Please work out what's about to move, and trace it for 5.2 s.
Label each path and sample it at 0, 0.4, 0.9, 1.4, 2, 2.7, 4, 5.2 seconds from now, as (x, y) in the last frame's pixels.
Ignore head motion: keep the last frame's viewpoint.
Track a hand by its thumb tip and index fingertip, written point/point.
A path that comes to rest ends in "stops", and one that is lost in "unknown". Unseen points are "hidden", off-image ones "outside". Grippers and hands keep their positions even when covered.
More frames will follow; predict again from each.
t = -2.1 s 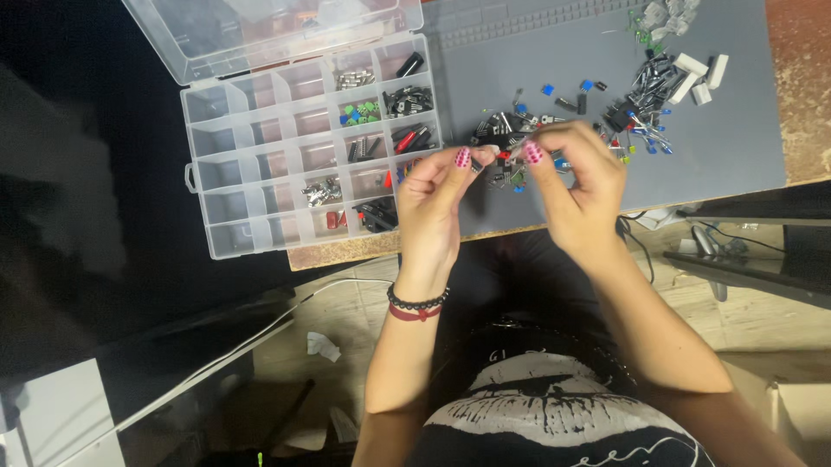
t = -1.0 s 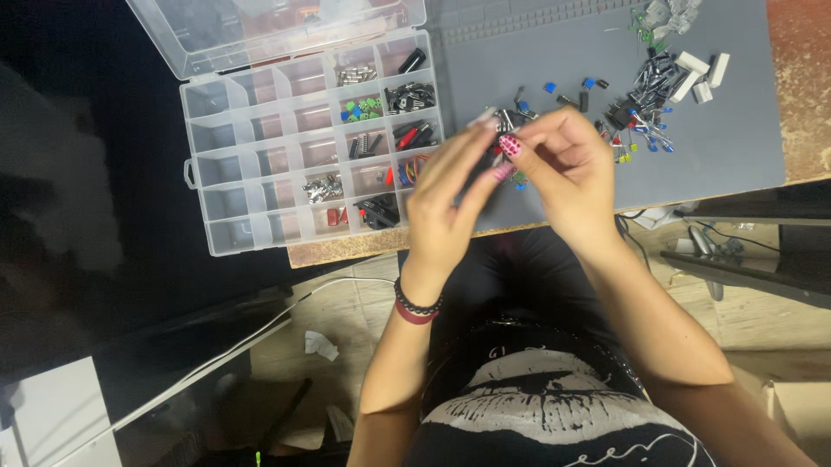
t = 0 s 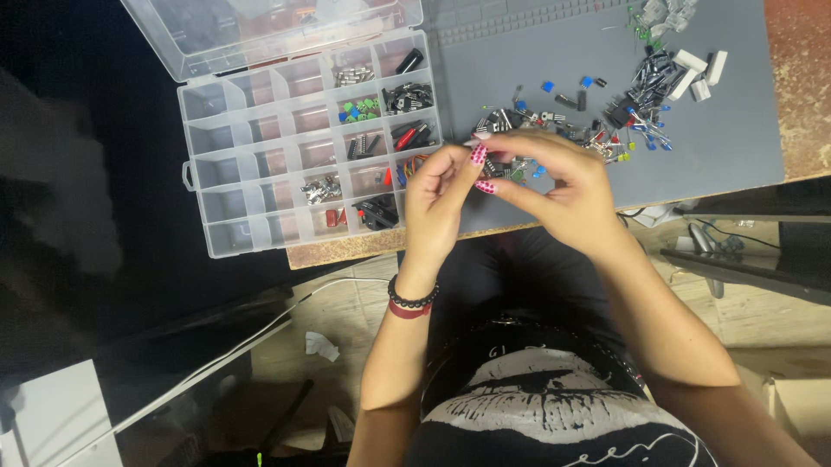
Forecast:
small black electronic component: (478, 147) (482, 158) (440, 182) (375, 134) hidden hidden hidden hidden
green LED with wire legs: hidden hidden hidden hidden hidden hidden (515, 135) (503, 152)
left hand: (473, 156)/(483, 165) (465, 172)/(466, 156) (431, 188)/(432, 169) (365, 142)/(361, 134) (362, 145)/(358, 130) (377, 177)/(376, 164) (502, 144)/(499, 131) (490, 158)/(493, 151)
right hand: (481, 182)/(482, 141) (507, 148)/(498, 130) (451, 188)/(445, 180) (479, 204)/(473, 200) (565, 107)/(572, 110) (624, 33)/(638, 24) (530, 143)/(513, 157) (519, 156)/(500, 176)

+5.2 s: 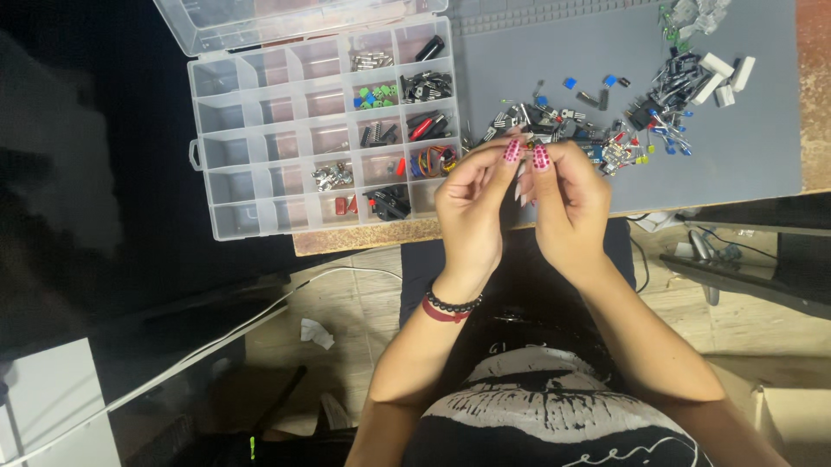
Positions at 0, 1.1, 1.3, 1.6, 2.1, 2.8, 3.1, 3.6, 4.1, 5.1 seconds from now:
green LED with wire legs: (527, 148) (537, 145) (537, 148) (531, 146) (529, 164) (527, 173) (524, 178) (535, 167) (515, 155) (320, 88)
left hand: (514, 153)/(517, 147) (530, 159)/(533, 154) (535, 159)/(539, 144) (513, 154)/(518, 140) (538, 179)/(538, 166) (531, 180)/(534, 173) (527, 184)/(530, 180) (517, 177)/(528, 172) (486, 163)/(503, 153) (313, 104)/(313, 86)
right hand: (544, 154)/(521, 173) (541, 159)/(543, 182) (542, 154)/(538, 178) (550, 159)/(532, 174) (530, 172)/(535, 155) (529, 175)/(538, 167) (524, 176)/(531, 176) (543, 163)/(562, 141) (523, 157)/(520, 156) (539, 124)/(533, 143)

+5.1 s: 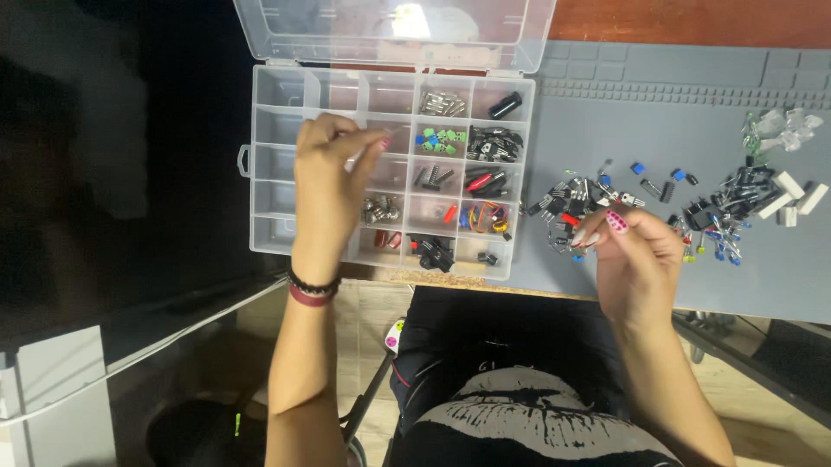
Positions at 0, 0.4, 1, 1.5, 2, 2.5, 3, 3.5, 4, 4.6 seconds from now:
green LED with wire legs: (393, 131) (393, 121) (393, 92) (401, 101) hidden hidden hidden hidden hidden hidden
green LED with wire legs: hidden hidden hidden hidden hidden hidden hidden (710, 159) (648, 209) (652, 217)
left hand: (383, 145)/(387, 128) (384, 124)/(381, 127) (383, 99)/(395, 87) (381, 103)/(390, 96) (644, 254)/(652, 242) (631, 233)/(644, 224) (630, 234)/(642, 226) (625, 226)/(639, 211) (633, 210)/(647, 188) (647, 232)/(662, 214)
right hand: (611, 224)/(599, 239) (623, 228)/(617, 250) (642, 229)/(635, 252) (648, 239)/(632, 260) (751, 209)/(770, 210) (749, 155)/(771, 150) (743, 144)/(754, 138) (719, 171)/(722, 173) (685, 207)/(662, 206) (663, 223)/(635, 242)

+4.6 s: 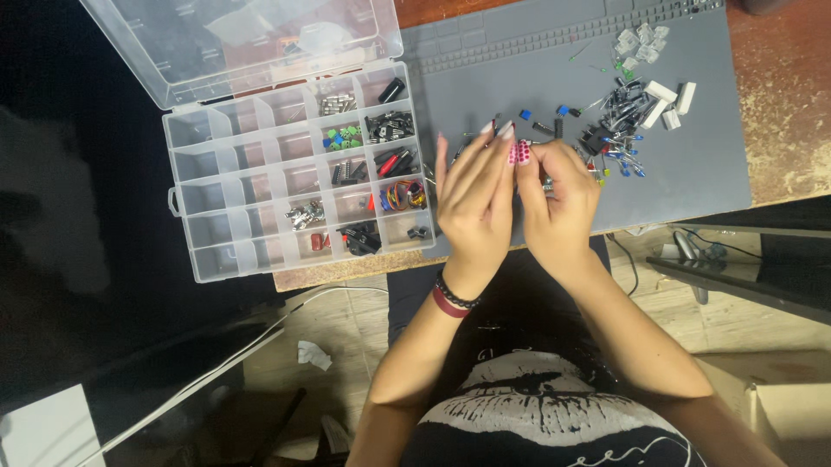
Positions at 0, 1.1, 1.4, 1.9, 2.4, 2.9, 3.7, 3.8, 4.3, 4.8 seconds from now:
green LED with wire legs: (514, 144) (518, 161) (520, 159) (498, 161) (505, 168) (515, 170) (512, 172) (512, 174) (510, 173) (498, 177)
left hand: (512, 158)/(512, 136) (504, 168)/(521, 169) (502, 169)/(506, 140) (474, 171)/(480, 159) (510, 182)/(518, 172) (495, 179)/(509, 160) (497, 178)/(515, 192) (496, 179)/(517, 195) (497, 177)/(510, 196) (484, 183)/(496, 196)
right hand: (529, 148)/(517, 174) (540, 161)/(520, 193) (545, 154)/(522, 182) (540, 165)/(516, 168) (515, 172)/(510, 157) (525, 160)/(522, 148) (524, 177)/(514, 203) (525, 180)/(511, 203) (527, 177)/(514, 196) (505, 190)/(497, 193)

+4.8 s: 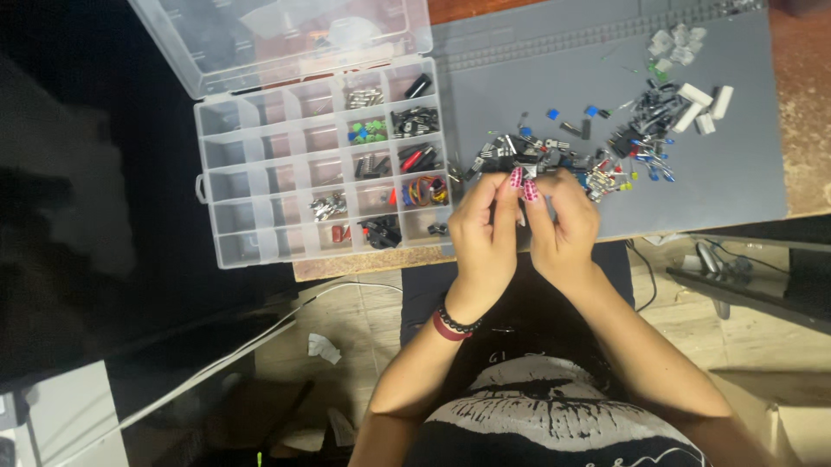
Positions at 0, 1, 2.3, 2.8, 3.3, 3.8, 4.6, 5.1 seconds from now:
green LED with wire legs: (523, 175) (315, 95) (324, 106) stops
green LED with wire legs: (605, 56) (605, 56) hidden (606, 60) (609, 52) (540, 159) (539, 163) (546, 165)
left hand: (510, 180)/(521, 194) (308, 100)/(303, 98) (570, 184)/(568, 182) (570, 183)/(568, 184) (553, 177)/(557, 166) (531, 167)/(537, 161) (523, 167)/(531, 173) (533, 166)/(544, 179)
right hand: (530, 189)/(521, 192) (530, 168)/(532, 170) (618, 67)/(628, 47) (612, 70)/(625, 49) (617, 55)/(616, 65) (549, 165)/(553, 115) (551, 162)/(540, 184) (556, 167)/(544, 184)

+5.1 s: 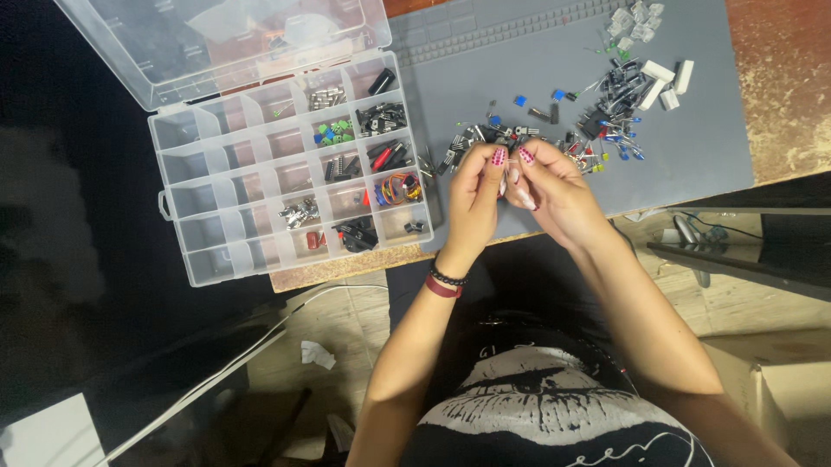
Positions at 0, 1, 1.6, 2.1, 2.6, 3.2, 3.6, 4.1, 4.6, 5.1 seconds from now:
green LED with wire legs: (512, 153) (508, 151) (506, 152) (504, 151) (507, 153) (502, 167) (505, 165) (508, 170) (530, 161) (523, 164)
left hand: (499, 155)/(512, 167) (497, 157)/(503, 178) (497, 154)/(505, 184) (495, 154)/(499, 179) (496, 156)/(501, 180) (516, 174)/(511, 150) (482, 167)/(497, 153) (512, 186)/(518, 178) (518, 182)/(525, 164) (509, 177)/(525, 180)
right hand: (523, 154)/(512, 172) (515, 156)/(516, 180) (519, 157)/(509, 180) (512, 158)/(509, 179) (516, 156)/(508, 177) (521, 168)/(504, 174) (526, 176)/(521, 175) (509, 177)/(505, 161) (538, 152)/(531, 140) (537, 156)/(529, 154)

